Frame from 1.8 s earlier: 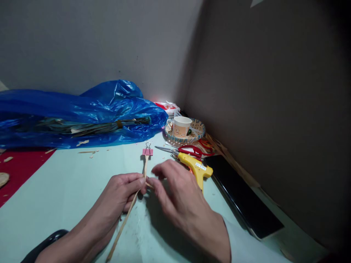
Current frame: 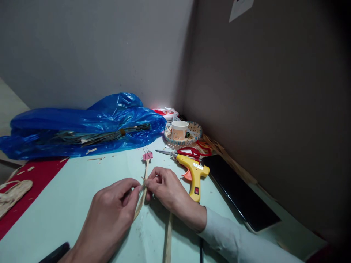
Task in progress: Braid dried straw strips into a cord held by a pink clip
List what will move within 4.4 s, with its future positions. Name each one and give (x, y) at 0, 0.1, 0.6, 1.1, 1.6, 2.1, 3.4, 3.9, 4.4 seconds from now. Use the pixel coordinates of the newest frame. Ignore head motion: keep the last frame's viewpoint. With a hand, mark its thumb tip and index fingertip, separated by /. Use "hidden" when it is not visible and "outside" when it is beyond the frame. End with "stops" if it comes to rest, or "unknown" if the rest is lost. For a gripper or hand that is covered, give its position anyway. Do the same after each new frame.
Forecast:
left hand: (142, 192)/(143, 199) (144, 194)/(147, 200) (144, 183)/(143, 189) (149, 182)/(142, 195) (149, 183)/(148, 195) (149, 181)/(148, 189) unknown
right hand: (147, 184)/(148, 188) (147, 183)/(148, 187) (149, 180)/(151, 183) (153, 185)/(153, 190) (151, 197)/(148, 200) (145, 192)/(145, 200) (148, 184)/(146, 194) (149, 183)/(146, 188) (154, 187)/(154, 186)

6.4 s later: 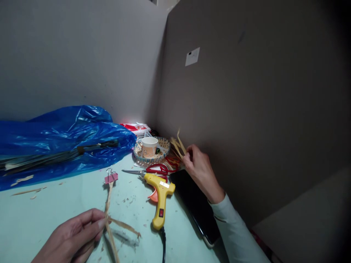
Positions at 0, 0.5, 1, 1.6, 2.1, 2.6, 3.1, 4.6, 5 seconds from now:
straw braid with pink binder clip: hidden hidden (107, 205) (107, 203) (106, 196) (104, 208) stops
dried straw strip: (179, 150) (186, 179) (185, 200) (134, 260) outside outside outside outside outside
dried straw strip: (182, 145) (178, 147) (177, 159) (130, 201) (120, 210) (167, 154) (178, 178) stops
right hand: (187, 154)/(184, 155) (183, 153)/(180, 159) (167, 165)/(167, 172) (114, 222)/(119, 239) (119, 223)/(118, 241) (162, 164)/(161, 169) (109, 247)/(117, 248) (123, 235)/(124, 238) (110, 233)/(114, 244)

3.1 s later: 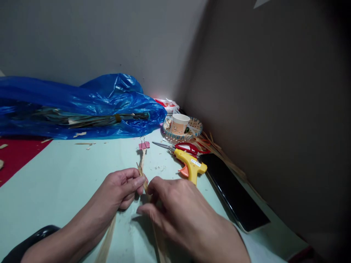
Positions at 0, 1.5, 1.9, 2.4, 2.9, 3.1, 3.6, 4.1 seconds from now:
dried straw strip: (160, 241) (154, 221) (155, 225) (159, 221) (149, 190) (151, 197) hidden hidden
left hand: (148, 174)/(139, 191) (146, 175)/(147, 185) (147, 174)/(145, 188) (146, 173)/(145, 188) (148, 174)/(145, 189) (147, 174)/(145, 188) (145, 174)/(147, 186) (143, 173)/(141, 187)
right hand: (148, 201)/(154, 203) (159, 195)/(159, 197) (147, 190)/(150, 199) (153, 184)/(155, 196) (156, 188)/(158, 197) (154, 184)/(157, 192) (140, 197)/(138, 195) (146, 178)/(146, 184)

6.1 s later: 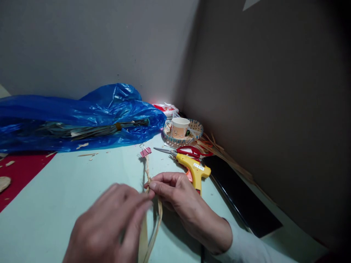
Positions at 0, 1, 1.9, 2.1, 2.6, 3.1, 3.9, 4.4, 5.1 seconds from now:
left hand: (145, 195)/(147, 193) (151, 189)/(147, 203) (151, 192)/(149, 195) (149, 192)/(149, 191) (145, 189)/(138, 187) (148, 201)/(143, 215) (145, 212)/(151, 214) (153, 192)/(148, 188) (150, 192)/(144, 207)
right hand: (148, 184)/(148, 196) (153, 191)/(151, 191) (145, 217)/(144, 218) (144, 196)/(146, 191) (145, 192)/(149, 213) (150, 192)/(149, 217) (145, 191)/(142, 211) (151, 194)/(149, 210) (158, 201)/(162, 213)

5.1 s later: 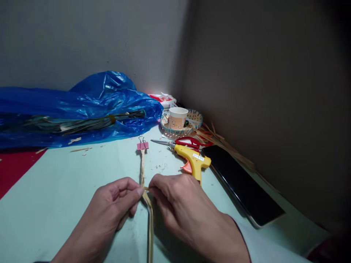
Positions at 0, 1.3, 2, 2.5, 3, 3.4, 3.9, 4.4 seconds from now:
left hand: (147, 185)/(141, 201) (144, 191)/(139, 183) (143, 209)/(149, 213) (137, 186)/(139, 188) (152, 197)/(149, 196) (153, 194)/(144, 204) (153, 193)/(141, 210) (148, 194)/(142, 206)
right hand: (156, 194)/(159, 206) (145, 191)/(148, 212) (142, 190)/(148, 214) (141, 190)/(144, 211) (146, 191)/(152, 218) (151, 197)/(149, 198) (154, 200)/(157, 212) (139, 214)/(146, 217)

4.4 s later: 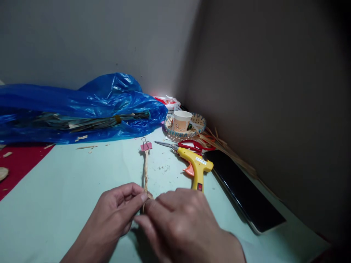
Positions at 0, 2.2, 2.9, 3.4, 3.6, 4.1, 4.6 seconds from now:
dried straw strip: (232, 153) (245, 134) (185, 252) (158, 190) (152, 195) stops
right hand: (144, 212)/(150, 216) (244, 103)/(228, 114) (160, 211)/(171, 235) (162, 194)/(163, 218) (157, 196)/(151, 212) (154, 196)/(156, 199) (154, 194)/(152, 201)

